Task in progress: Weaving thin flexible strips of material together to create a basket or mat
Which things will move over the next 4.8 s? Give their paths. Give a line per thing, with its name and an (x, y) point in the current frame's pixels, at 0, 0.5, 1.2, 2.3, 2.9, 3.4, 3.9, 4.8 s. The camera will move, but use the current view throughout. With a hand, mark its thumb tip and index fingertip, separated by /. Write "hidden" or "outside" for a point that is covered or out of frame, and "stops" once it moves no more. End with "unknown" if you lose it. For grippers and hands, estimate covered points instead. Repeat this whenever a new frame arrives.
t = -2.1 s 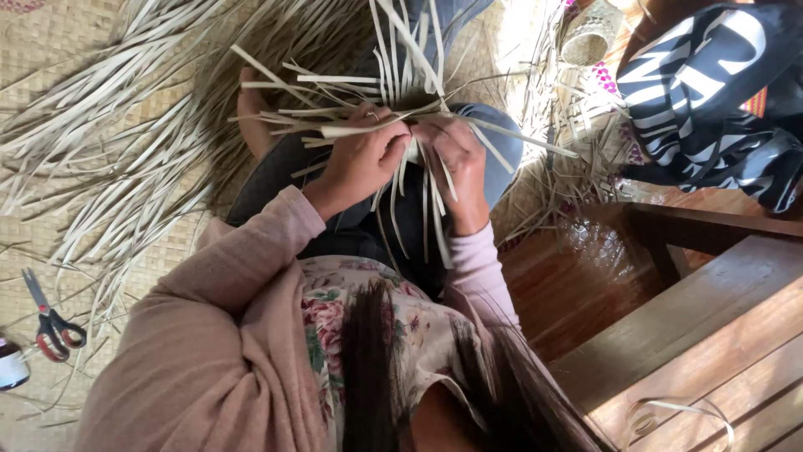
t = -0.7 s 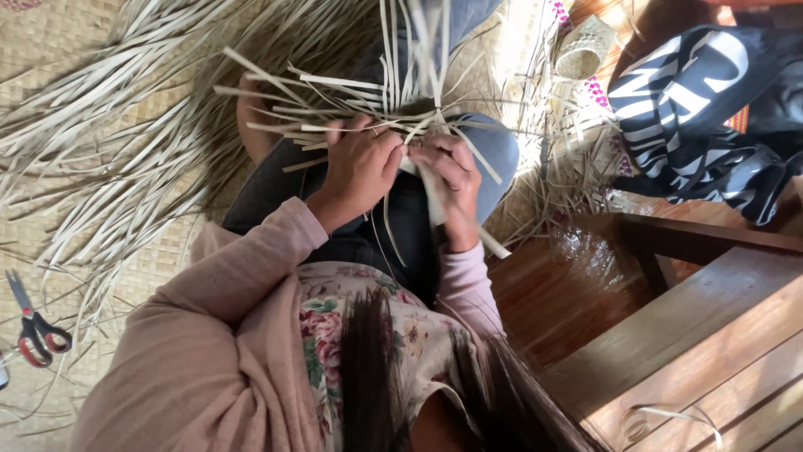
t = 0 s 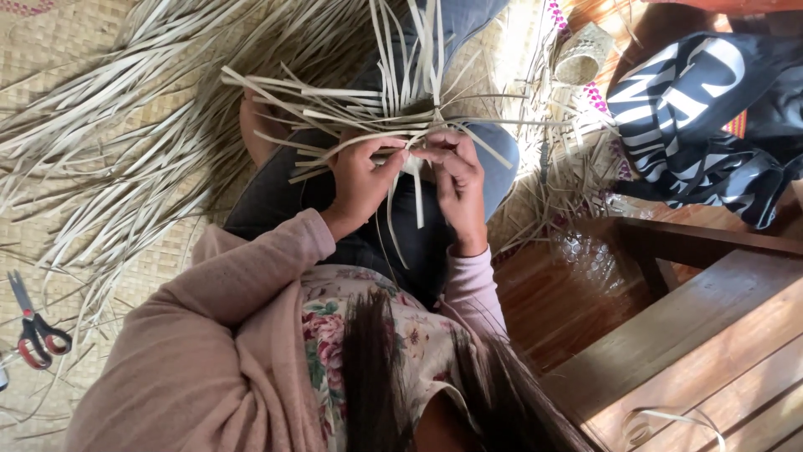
left hand: (404, 156)/(402, 148) (415, 152)/(416, 145) (411, 131)/(391, 135) (383, 150)/(389, 151) (404, 155)/(402, 139) (374, 137)/(399, 102) (401, 142)/(393, 143) (392, 152)/(385, 158)
right hand: (429, 150)/(412, 149) (420, 148)/(420, 141) (413, 158)/(415, 145) (402, 168)/(420, 150) (401, 166)/(414, 148) (404, 179)/(421, 144) (392, 171)/(413, 144) (391, 174)/(405, 153)

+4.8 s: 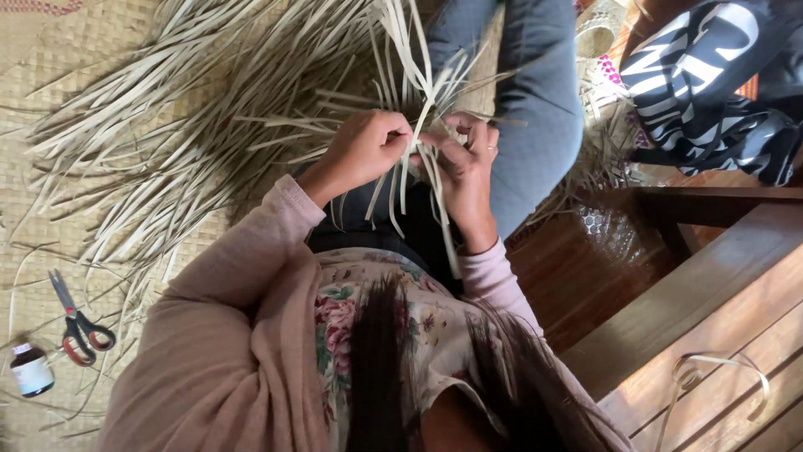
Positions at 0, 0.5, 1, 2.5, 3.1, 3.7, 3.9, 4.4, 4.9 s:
partly woven straw basket with loose strips: (424, 136) (405, 145) (411, 139) (438, 120) (432, 110) (428, 102) (425, 100) (431, 97) (424, 104)
left hand: (405, 138)/(398, 144) (399, 152)/(390, 156) (396, 145)/(392, 156) (417, 128)/(407, 134) (422, 115)/(420, 122) (423, 107)/(408, 111) (413, 107)/(409, 103) (422, 104)/(420, 93) (342, 56)/(342, 30)
right hand: (405, 160)/(418, 137) (404, 140)/(404, 138) (403, 137)/(411, 133) (422, 139)/(425, 125) (440, 127)/(441, 115) (426, 120)/(435, 102) (418, 116)/(430, 96) (425, 121)/(428, 97) (418, 119)/(423, 95)

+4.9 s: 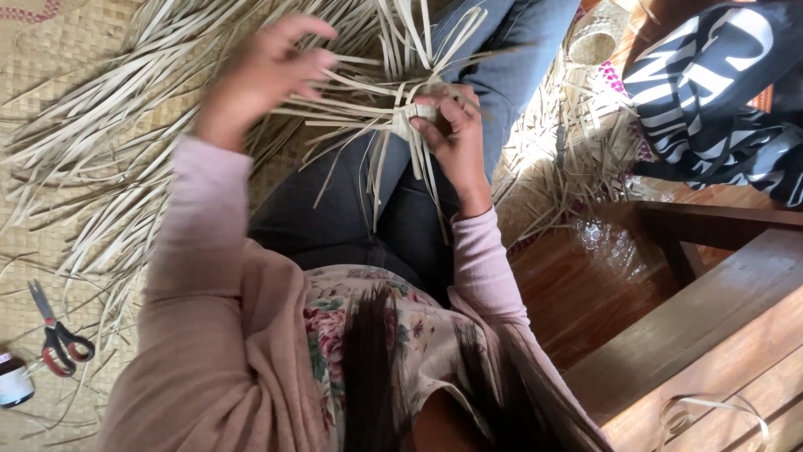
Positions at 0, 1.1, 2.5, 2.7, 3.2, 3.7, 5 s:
partly woven straw basket with loose strips: (414, 108) (399, 106) (417, 118) (415, 121) (410, 120) (410, 123) (411, 128)
left hand: (330, 59)/(332, 34) (378, 105)/(379, 111) (398, 127)/(397, 129) (401, 130)/(403, 133) (395, 126)/(400, 127) (400, 129)/(394, 130) (410, 126)/(395, 133)
right hand: (409, 123)/(413, 100) (394, 136)/(400, 105) (410, 136)/(404, 127) (421, 116)/(416, 115) (415, 117)/(411, 114) (412, 111)/(411, 106) (419, 116)/(415, 120)

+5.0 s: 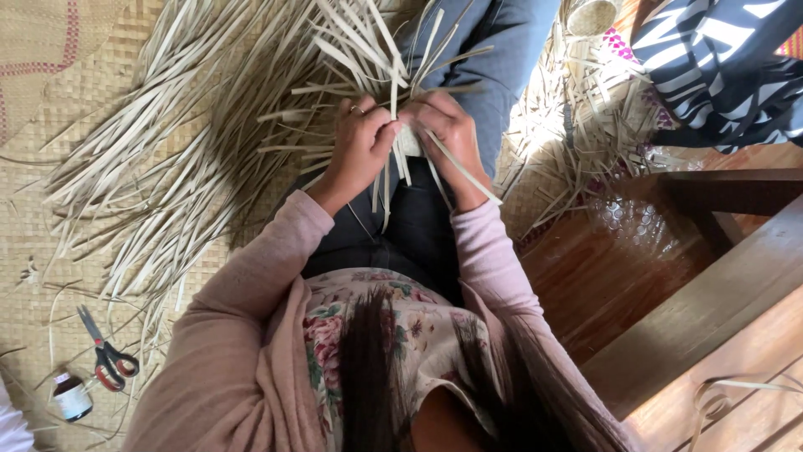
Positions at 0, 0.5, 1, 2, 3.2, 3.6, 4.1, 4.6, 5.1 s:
partly woven straw basket with loose strips: (401, 126) (416, 96) (422, 97) (414, 107) (394, 113) (400, 112) (407, 105) (398, 108) (382, 114)
left hand: (402, 123)/(389, 132) (393, 73)/(390, 77) (414, 71)/(383, 92) (399, 95)/(395, 79) (378, 99)/(363, 104) (387, 113)/(385, 114) (406, 122)/(390, 131) (391, 121)/(378, 120) (361, 120)/(355, 127)
right hand: (404, 113)/(403, 118) (516, 335)/(420, 380) (533, 368)/(445, 381) (439, 106)/(446, 102) (407, 119)/(398, 90) (403, 150)/(441, 86) (433, 142)/(434, 142) (411, 111)/(415, 90) (401, 138)/(403, 133)

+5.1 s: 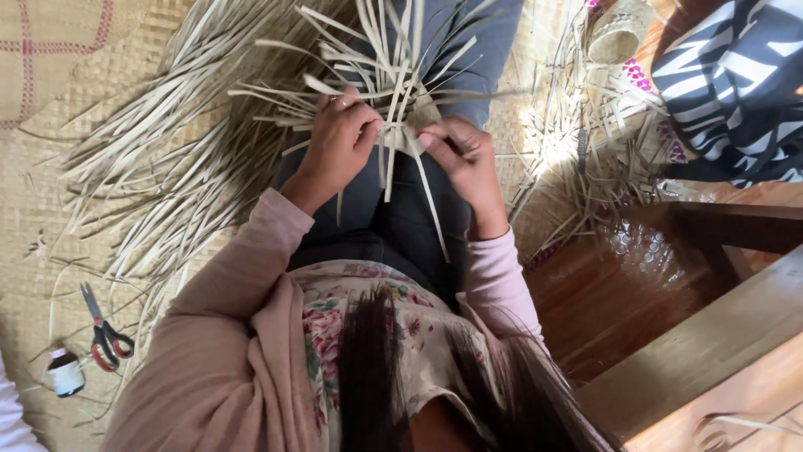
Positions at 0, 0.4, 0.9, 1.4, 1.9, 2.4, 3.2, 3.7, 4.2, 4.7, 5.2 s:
left hand: (381, 121)/(375, 128) (385, 126)/(382, 129) (382, 130)/(378, 133) (378, 132)/(378, 134) (378, 131)/(375, 137) (380, 140)/(382, 141) (392, 149)/(380, 142) (383, 133)/(375, 145) (380, 129)/(378, 132) (397, 135)/(385, 141) (396, 110)/(368, 121)
right hand: (418, 140)/(421, 135) (386, 142)/(386, 137) (392, 133)/(388, 127) (404, 130)/(407, 132) (400, 160)/(404, 128) (388, 141)/(393, 136) (390, 135)/(389, 132) (394, 130)/(393, 126) (386, 140)/(386, 141) (403, 134)/(395, 133) (409, 112)/(415, 111)

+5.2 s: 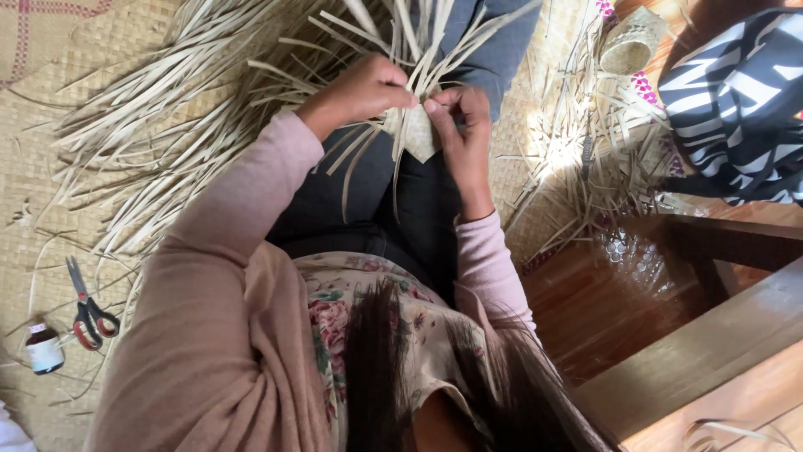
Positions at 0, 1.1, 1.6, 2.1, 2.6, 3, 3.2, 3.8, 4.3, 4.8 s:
left hand: (412, 102)/(384, 109) (401, 106)/(377, 124) (406, 119)/(412, 119) (410, 98)/(397, 99) (369, 109)/(369, 120) (384, 117)/(388, 118) (384, 113)/(391, 121) (403, 124)/(394, 136) (395, 134)/(392, 137) (391, 137)/(390, 141)
right hand: (430, 104)/(435, 104) (417, 122)/(408, 121) (415, 117)/(410, 106) (416, 128)/(409, 119) (412, 129)/(410, 119) (435, 121)/(446, 113) (465, 112)/(474, 98) (405, 146)/(406, 147) (409, 136)/(409, 132) (416, 127)/(422, 131)

